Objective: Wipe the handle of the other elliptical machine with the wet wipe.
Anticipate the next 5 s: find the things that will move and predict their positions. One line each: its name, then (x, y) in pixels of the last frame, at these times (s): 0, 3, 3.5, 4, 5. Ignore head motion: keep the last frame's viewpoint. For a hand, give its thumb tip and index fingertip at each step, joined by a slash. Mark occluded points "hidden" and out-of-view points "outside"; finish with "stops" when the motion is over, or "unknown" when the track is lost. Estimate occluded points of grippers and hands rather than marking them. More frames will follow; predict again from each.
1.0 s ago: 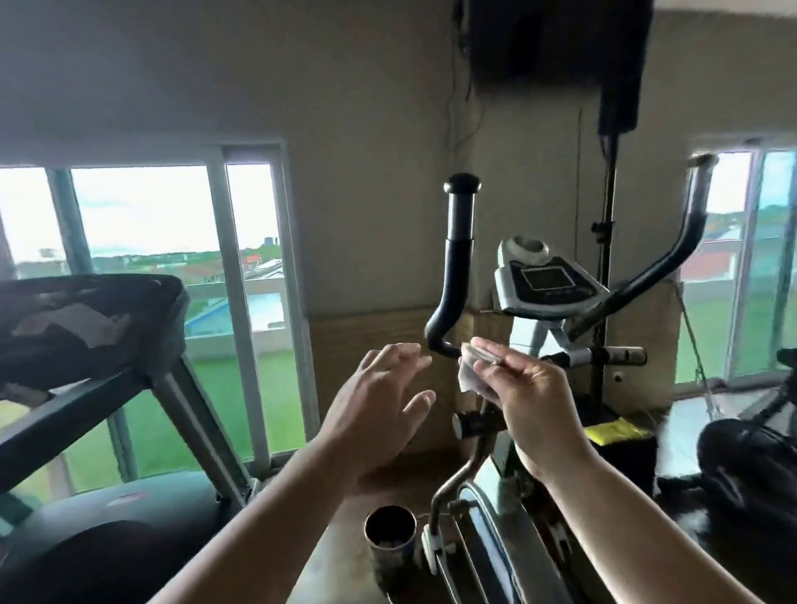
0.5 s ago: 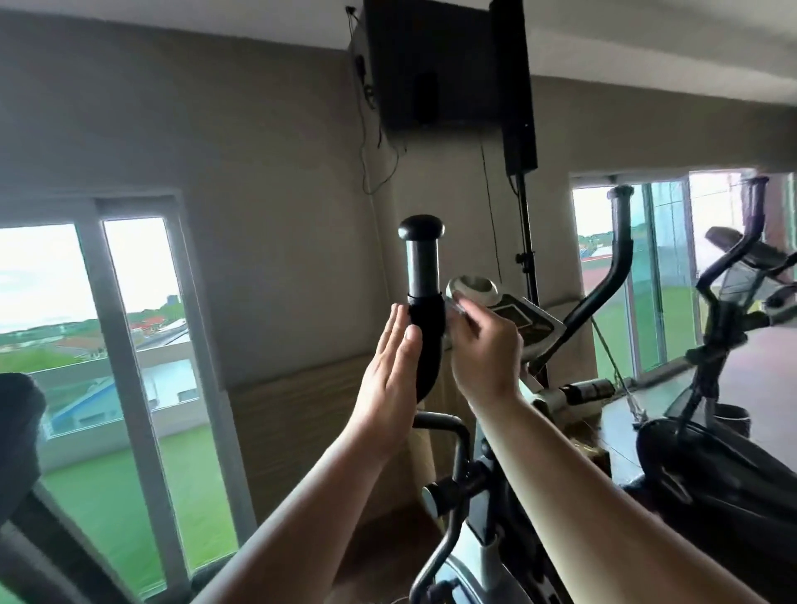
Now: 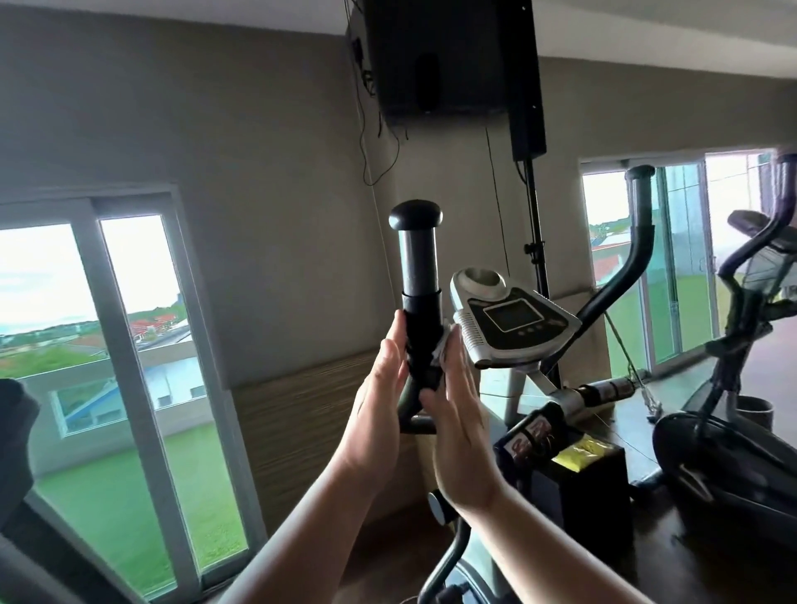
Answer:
white wet wipe: (442, 345) hidden (402, 324) (405, 354) (412, 352)

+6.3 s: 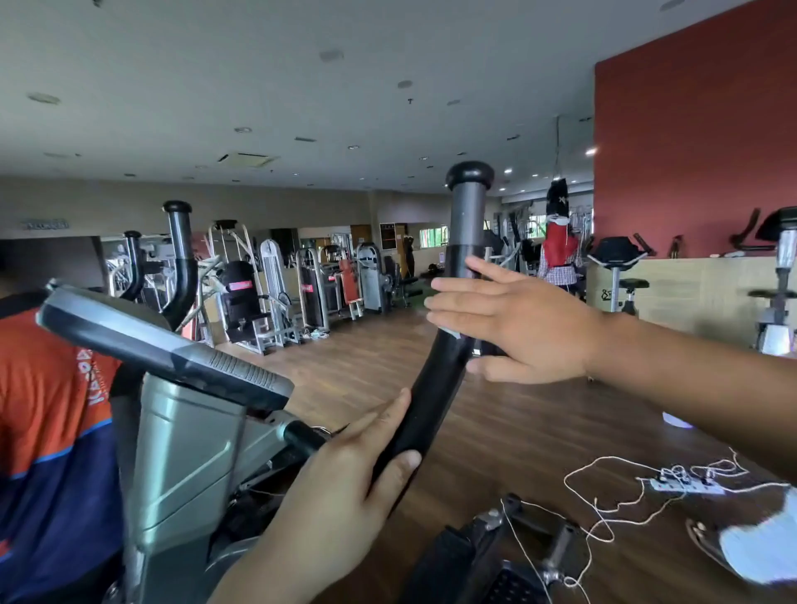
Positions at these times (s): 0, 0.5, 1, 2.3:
white wet wipe: (450, 331) (422, 405) (417, 413) (376, 463)
left hand: (416, 448)/(410, 378) (415, 457)/(411, 390) (393, 489)/(389, 414) (348, 537)/(354, 471)
right hand: (462, 359)/(433, 308) (434, 479)/(424, 379) (416, 474)/(403, 382) (380, 535)/(380, 436)

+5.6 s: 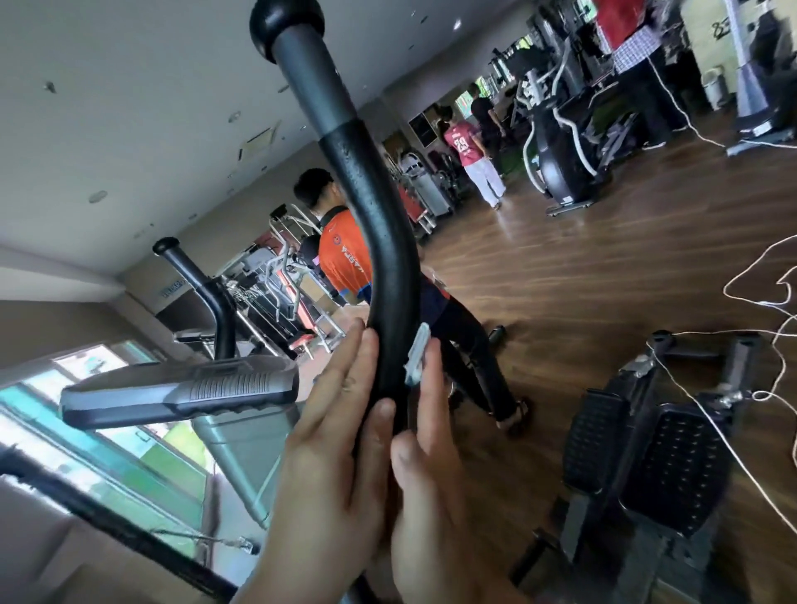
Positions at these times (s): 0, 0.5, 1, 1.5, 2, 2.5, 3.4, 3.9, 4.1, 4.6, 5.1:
white wet wipe: hidden hidden (385, 162) (456, 216) (466, 283) (404, 356) (387, 375) (378, 385) (400, 392) (373, 389) (366, 368)
left hand: (383, 398)/(364, 330) (398, 293)/(369, 233) (433, 300)/(384, 229) (539, 364)/(493, 302) (490, 348)/(441, 327) (401, 352)/(376, 374) (355, 388)/(345, 390) (352, 399)/(347, 395) (352, 394)/(343, 395) (352, 395)/(349, 395) (354, 342)/(336, 365)

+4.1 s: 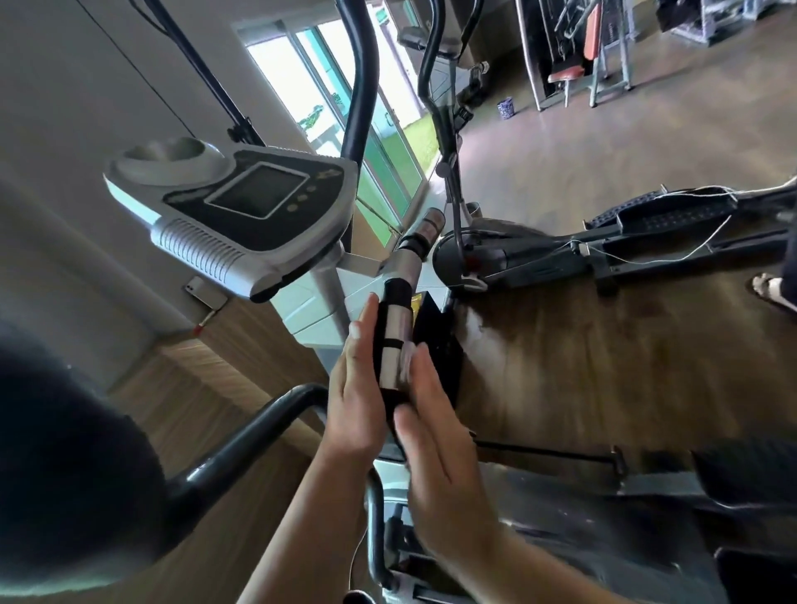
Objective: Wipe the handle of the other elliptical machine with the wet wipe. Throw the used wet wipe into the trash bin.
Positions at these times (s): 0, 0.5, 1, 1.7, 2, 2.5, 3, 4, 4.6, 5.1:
white wet wipe: (407, 364) (391, 326) (421, 278) (434, 204) (424, 212) (441, 217) (430, 216) (424, 247) outside outside
left hand: (350, 322)/(371, 297) (353, 321)/(381, 299) (381, 258)/(384, 253) (433, 160)/(432, 212) (420, 154)/(431, 204) (428, 163)/(433, 211) (426, 158)/(429, 209) (428, 313)/(392, 276) outside outside
right hand: (400, 404)/(408, 343) (402, 358)/(394, 313) (431, 277)/(417, 263) (434, 252)/(425, 215) (434, 235)/(426, 206) (432, 231)/(450, 211) (436, 235)/(427, 207) (437, 239)/(421, 226) outside outside

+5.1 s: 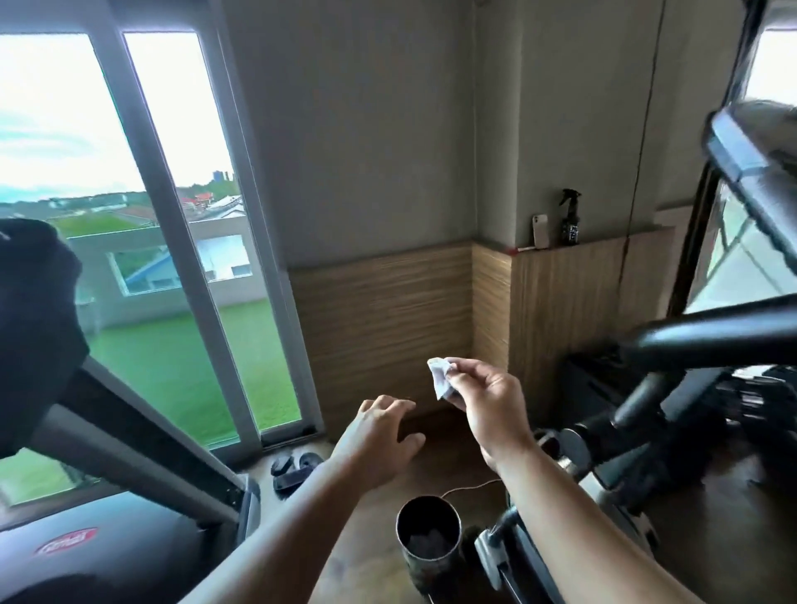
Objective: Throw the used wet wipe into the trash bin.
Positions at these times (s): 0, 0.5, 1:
white wet wipe: (441, 376) (418, 388) (418, 418)
left hand: (423, 434)/(414, 400) (400, 405)/(396, 388) (391, 420)/(390, 422)
right hand: (450, 374)/(442, 365) (420, 388)/(414, 381) (419, 417)/(415, 417)

